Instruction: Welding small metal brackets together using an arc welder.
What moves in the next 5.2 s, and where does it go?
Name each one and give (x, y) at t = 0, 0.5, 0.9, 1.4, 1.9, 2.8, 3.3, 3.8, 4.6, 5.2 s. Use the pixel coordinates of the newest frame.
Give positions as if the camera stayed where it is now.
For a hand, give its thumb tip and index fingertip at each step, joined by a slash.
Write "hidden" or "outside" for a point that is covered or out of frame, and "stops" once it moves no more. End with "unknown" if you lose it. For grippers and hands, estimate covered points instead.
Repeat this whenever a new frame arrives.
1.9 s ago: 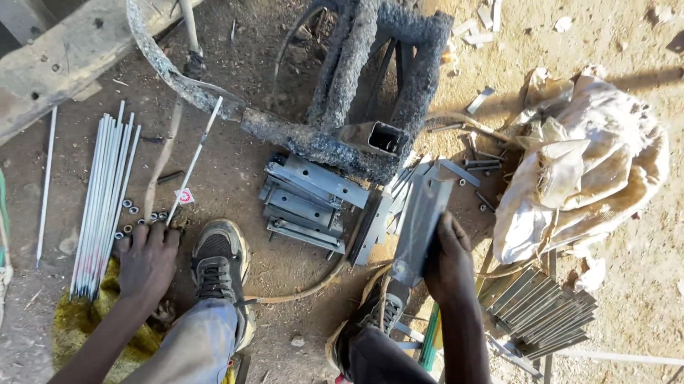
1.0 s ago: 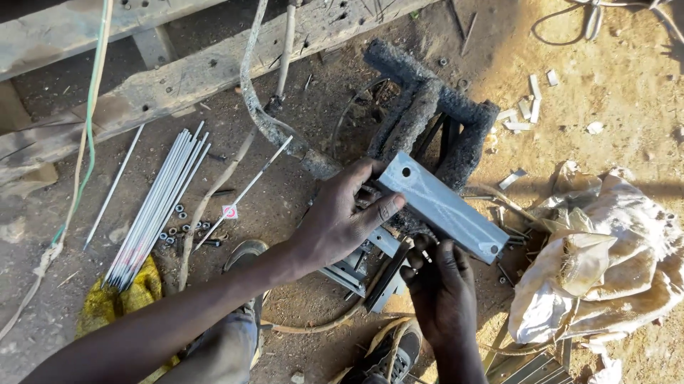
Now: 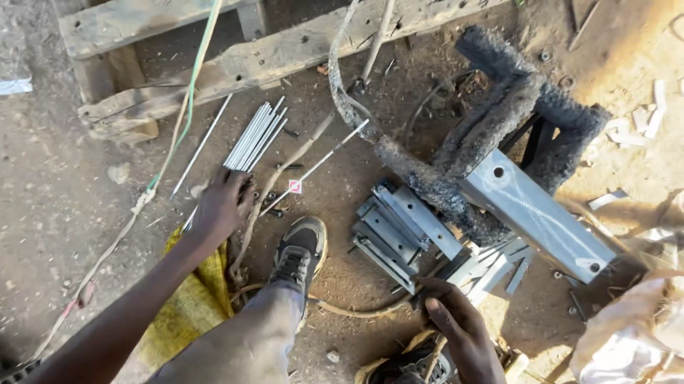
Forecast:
wide metal plate with two holes: (540, 215) (540, 215) (540, 215) (540, 215) (540, 215) (563, 235) (533, 219) (523, 213) (543, 230) (475, 197)
dark steel bolt: hidden hidden hidden hidden (500, 302) (637, 296) hidden hidden hidden (561, 263)
dark steel bolt: hidden hidden hidden hidden hidden (550, 186) (563, 183) hidden hidden (489, 175)
left hand: (256, 192)/(251, 183) (259, 204)/(260, 190) (268, 199)/(275, 191) (291, 189)/(287, 183) (465, 301)/(479, 301) (555, 198)/(571, 192) (550, 193)/(564, 180) unknown
right hand: (437, 299)/(425, 286) (426, 299)/(417, 285) (423, 299)/(413, 284) (423, 305)/(415, 281) (517, 352)/(524, 321) (620, 313)/(653, 283) (599, 297)/(631, 276) (584, 297)/(646, 278) (589, 288)/(640, 269) (556, 322)/(566, 316)

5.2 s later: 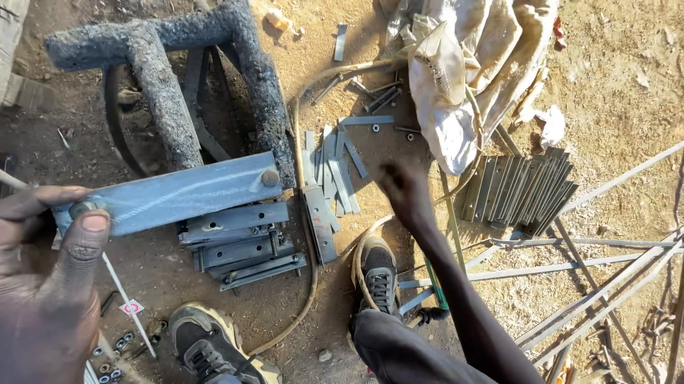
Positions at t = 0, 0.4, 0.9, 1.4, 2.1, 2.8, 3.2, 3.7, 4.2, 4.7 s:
wide metal plate with two holes: (171, 197) (185, 187) (158, 190) (165, 192) (201, 179) (216, 185) (200, 193) (208, 188) (211, 188) (193, 191)
narrow flat metal strip: hidden (362, 171) (153, 191) (141, 192) (195, 194) (196, 182) (187, 186) (194, 185) (197, 182) (373, 162)
dark steel bolt: (269, 178) (276, 169) hidden hidden hidden hidden hidden hidden hidden (281, 166)
dark steel bolt: (83, 211) (77, 207) (68, 201) hidden hidden hidden hidden hidden (105, 205) (105, 209)
left hand: (100, 223)/(77, 207) (111, 213)/(90, 202) (96, 232)/(58, 171) (118, 218)/(112, 191) (133, 226)/(117, 200) (142, 221)/(129, 197) (126, 219)/(108, 197) (135, 216)/(112, 194) (138, 216)/(117, 191) (113, 219)/(93, 188)
right hand: (376, 179)/(380, 166) (365, 192)/(370, 187) (232, 209)/(186, 153) (214, 205)/(160, 159) (263, 187)/(256, 160) (272, 174)/(261, 145) (265, 176)/(258, 151) (269, 178)/(263, 152) (270, 172)/(268, 145) (399, 182)/(402, 177)

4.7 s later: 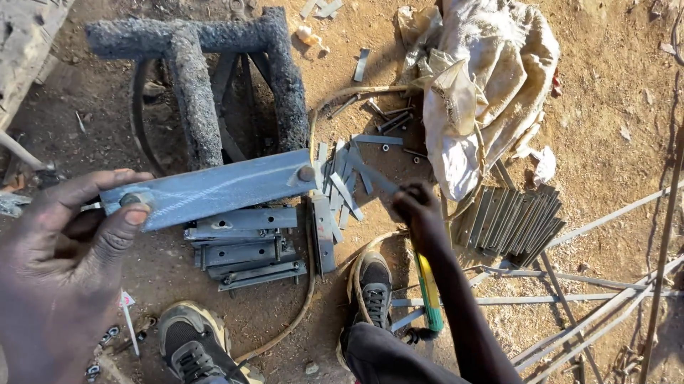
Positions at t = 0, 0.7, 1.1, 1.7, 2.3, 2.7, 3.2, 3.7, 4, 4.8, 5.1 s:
wide metal plate with two holes: (212, 190) (205, 187) (184, 182) (200, 185) (207, 188) (212, 186) (213, 185) (216, 186) (213, 185) (221, 193) (213, 189)
narrow flat metal strip: hidden hidden (194, 199) (193, 171) (205, 176) (210, 175) (212, 175) (214, 178) (211, 179) (219, 186) (211, 183)
dark steel bolt: (306, 173) (302, 171) hidden hidden hidden hidden hidden hidden (291, 167) (292, 178) hidden
dark steel bolt: (134, 202) (126, 196) (108, 193) hidden hidden hidden hidden hidden hidden hidden hidden
left hand: (142, 212)/(123, 179) (121, 205)/(102, 174) (153, 219)/(99, 155) (134, 198)/(122, 173) (133, 192)/(122, 165) (134, 205)/(135, 174) (134, 199)/(135, 174) (127, 205)/(129, 173) (134, 202)/(129, 175) (137, 198)/(138, 184) (131, 205)/(144, 180)
right hand: (397, 197)/(400, 192) (372, 182)/(380, 182) (272, 184)/(258, 167) (280, 174)/(271, 123) (275, 182)/(276, 154) (277, 187)/(274, 151) (279, 185)/(275, 138) (282, 188)/(287, 143) (396, 185)/(414, 161) (316, 206)/(327, 159) (273, 198)/(260, 164)

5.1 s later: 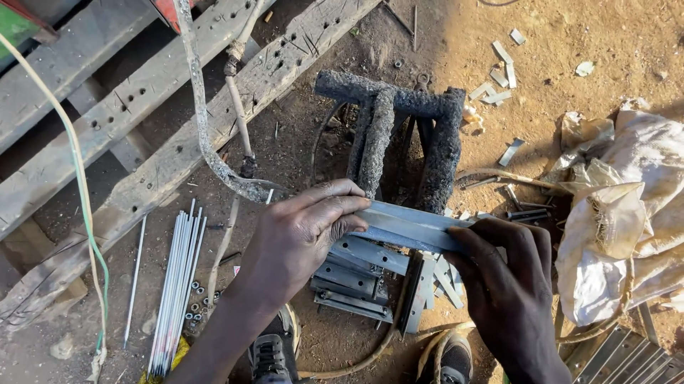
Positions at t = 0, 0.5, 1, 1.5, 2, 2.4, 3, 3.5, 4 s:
wide metal plate with two holes: (406, 231) (404, 232) (412, 236) (408, 240) (385, 236) (396, 242) (396, 236) stops
narrow flat metal strip: (406, 226) (406, 228) (414, 231) (411, 237) (389, 235) (399, 241) (399, 233) stops
dark steel bolt: hidden hidden hidden (474, 254) (452, 252) (462, 256) (460, 250) (464, 249) (457, 251)
yellow and green electrode holder: hidden hidden hidden (516, 378) (517, 358) (464, 298) (465, 291) (483, 309) (498, 325)
left hand: (343, 219)/(363, 206) (348, 226)/(362, 206) (358, 229)/(364, 209) (342, 230)/(356, 214) (338, 229)/(352, 217) (335, 237)/(349, 216) (339, 228)/(347, 206) (338, 231)/(349, 204) (335, 236)/(345, 206)
right hand: (446, 257)/(453, 227) (451, 253)/(459, 228) (466, 264)/(482, 233) outside/(530, 383) (514, 351)/(506, 316) (447, 295)/(476, 263) (446, 288)/(472, 255) (467, 309)/(491, 275) (479, 372)/(528, 310)

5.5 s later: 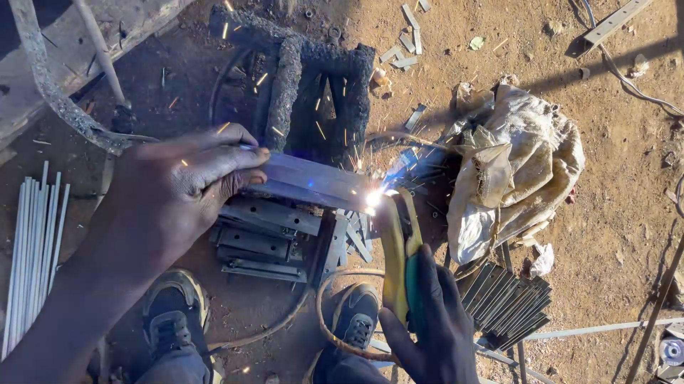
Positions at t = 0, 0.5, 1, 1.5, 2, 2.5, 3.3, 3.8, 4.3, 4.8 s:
wide metal plate with two holes: (310, 186) (317, 183) (315, 178) (322, 182) (317, 183) (312, 182) (302, 91) stops
narrow flat metal strip: (312, 180) (319, 177) (317, 172) (324, 177) (319, 176) (315, 178) (305, 85) stops
yellow and green electrode holder: (401, 267) (406, 273) (399, 267) (401, 272) (393, 267) (433, 275) hidden hidden outside outside
left hand: (252, 181)/(264, 149) (246, 189)/(263, 157) (249, 182)/(261, 154) (249, 180)/(260, 154) (244, 184)/(258, 156) (258, 193)/(256, 154) (228, 201)/(214, 151) (118, 168)/(109, 152) (62, 192)/(30, 183) unknown
right hand: (384, 310)/(427, 247) (390, 312)/(438, 255) (383, 310)/(430, 249) (384, 310)/(432, 254) (372, 309)/(418, 250) (410, 310)/(463, 260) unknown

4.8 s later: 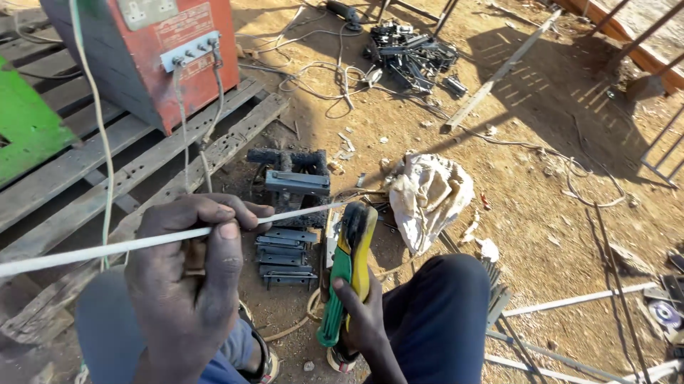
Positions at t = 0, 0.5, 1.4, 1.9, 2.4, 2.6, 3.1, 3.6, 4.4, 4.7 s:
yellow and green electrode holder: (348, 267) (350, 267) (444, 286) (384, 306) (293, 270) (288, 263) (286, 265) (293, 265) (295, 271) (300, 268)
white welding rod: (160, 240) (144, 238) (320, 139) (278, 155) (260, 222) (260, 221) (258, 218) hidden hidden hidden
left hand: (220, 222)/(207, 210) (235, 238)/(234, 225) (310, 141)/(280, 131) (252, 101)/(240, 99) (229, 91)/(221, 97) (228, 93)/(219, 96) (235, 102)/(226, 106) (295, 181)/(294, 175) (293, 199)/(293, 183) (298, 190)/(285, 176)
right hand: (339, 279)/(336, 271) (334, 284)/(336, 276) (468, 259)/(433, 246) (368, 277)/(383, 243) (285, 283)/(292, 243) (283, 279)/(292, 240) (279, 277)/(289, 238) (284, 272)/(305, 241) (288, 283)/(302, 247) (292, 277)/(309, 243)

